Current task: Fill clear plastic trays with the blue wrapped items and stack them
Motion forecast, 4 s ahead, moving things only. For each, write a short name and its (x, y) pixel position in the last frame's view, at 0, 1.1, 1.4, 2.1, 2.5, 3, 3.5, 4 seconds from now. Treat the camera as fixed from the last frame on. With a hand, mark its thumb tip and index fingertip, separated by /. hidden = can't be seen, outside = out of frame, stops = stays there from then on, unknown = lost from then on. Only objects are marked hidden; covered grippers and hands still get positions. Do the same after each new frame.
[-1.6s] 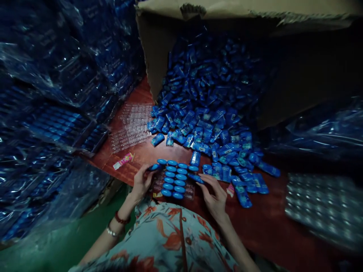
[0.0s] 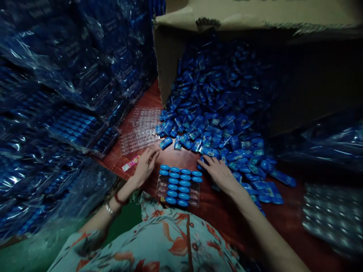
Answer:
blue wrapped item: (166, 143) (161, 179) (164, 177) (168, 178) stops
blue wrapped item: (203, 161) (195, 184) (197, 184) (201, 185) stops
blue wrapped item: (178, 144) (178, 144) (178, 144) (180, 143) (141, 173) (165, 184) stops
blue wrapped item: (216, 178) (216, 178) (216, 178) (216, 183) (211, 196) (199, 192) stops
blue wrapped item: (227, 177) (227, 177) (227, 177) (227, 177) (227, 177) (227, 177) (227, 177) (222, 190)
left hand: (157, 154)/(161, 151) (156, 184)/(164, 176) (163, 185)/(171, 179) (177, 147)/(183, 137) (144, 175)/(137, 170) (161, 188)/(167, 183) (160, 177)/(164, 171) (180, 156)/(181, 150)
right hand: (212, 167)/(197, 160) (204, 190)/(193, 182) (201, 190)/(192, 181) (213, 189)/(216, 175) (208, 198)/(207, 192) (208, 201)/(195, 190) (216, 194)/(216, 181) (218, 191)/(220, 185)

